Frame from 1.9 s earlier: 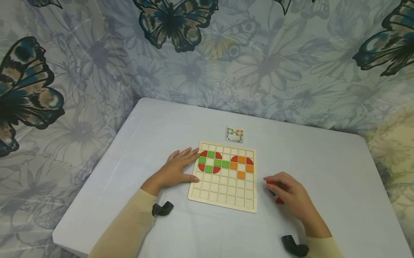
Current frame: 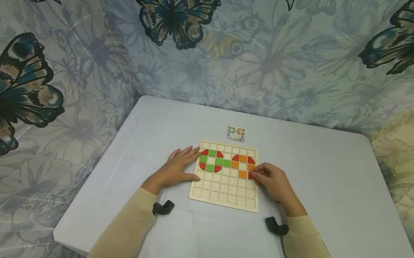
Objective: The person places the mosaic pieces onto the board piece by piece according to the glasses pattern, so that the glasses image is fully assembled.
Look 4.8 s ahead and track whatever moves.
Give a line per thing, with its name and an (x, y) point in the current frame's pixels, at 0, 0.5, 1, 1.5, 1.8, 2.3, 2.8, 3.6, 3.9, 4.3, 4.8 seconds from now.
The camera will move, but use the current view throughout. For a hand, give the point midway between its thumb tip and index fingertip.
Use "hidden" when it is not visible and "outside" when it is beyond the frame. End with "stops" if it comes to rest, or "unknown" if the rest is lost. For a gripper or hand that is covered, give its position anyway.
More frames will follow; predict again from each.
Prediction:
red quarter-circle mosaic piece: (281, 201) (281, 201) (281, 201) (281, 201) (281, 201) (281, 201) (281, 201) (284, 199) (286, 197) (288, 196) (290, 193)
right hand: (258, 174) (259, 171) (261, 168) (281, 156) (296, 157) (307, 172) (289, 185) (290, 198) (292, 199) (295, 199) (298, 193)

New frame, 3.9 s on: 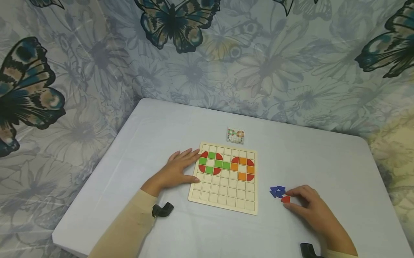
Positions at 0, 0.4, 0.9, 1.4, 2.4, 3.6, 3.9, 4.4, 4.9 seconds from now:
red quarter-circle mosaic piece: (285, 199) (287, 198) (289, 195) (291, 189) (263, 182) (243, 165) (236, 169) (233, 173) (234, 173)
right hand: (292, 201) (294, 201) (297, 195) (298, 188) (265, 180) (247, 163) (243, 168) (240, 173) (238, 174)

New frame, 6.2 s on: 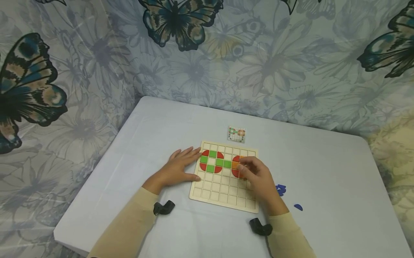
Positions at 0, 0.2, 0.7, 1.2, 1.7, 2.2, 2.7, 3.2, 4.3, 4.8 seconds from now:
blue semicircle mosaic piece: hidden hidden hidden hidden hidden (283, 187) (284, 187) (285, 189) (281, 182) (250, 178)
right hand: (245, 164) (258, 157) (294, 159) (313, 165) (300, 175) (288, 185) (289, 188) (290, 192) (285, 182) (256, 179)

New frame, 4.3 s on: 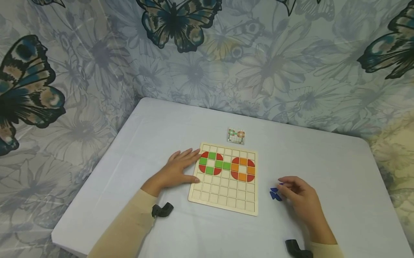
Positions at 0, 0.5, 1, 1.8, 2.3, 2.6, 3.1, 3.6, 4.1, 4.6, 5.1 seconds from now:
blue semicircle mosaic piece: (281, 184) (250, 180) (220, 178) (202, 177) stops
right hand: (284, 184) (255, 181) (225, 176) (206, 176) (206, 176) (206, 179) (206, 179) (206, 177) (206, 177) (214, 165) (239, 160)

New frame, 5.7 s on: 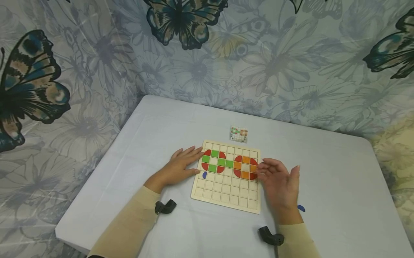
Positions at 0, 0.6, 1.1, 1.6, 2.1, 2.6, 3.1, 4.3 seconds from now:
right hand: (283, 163) (323, 172) (288, 179) (288, 182) (283, 185) (281, 185) (281, 187) (284, 183)

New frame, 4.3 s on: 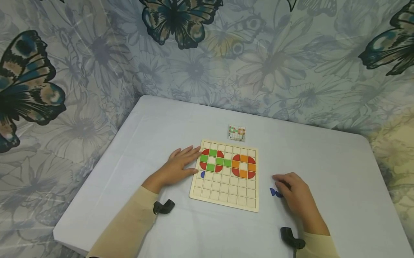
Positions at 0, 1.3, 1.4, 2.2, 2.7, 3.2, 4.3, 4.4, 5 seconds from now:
blue semicircle mosaic piece: (276, 181) (247, 180) (245, 179) (218, 177) (205, 172) hidden (199, 183) stops
right hand: (283, 181) (251, 180) (249, 180) (223, 180) (211, 177) (206, 175) (204, 181) (204, 181) (209, 171)

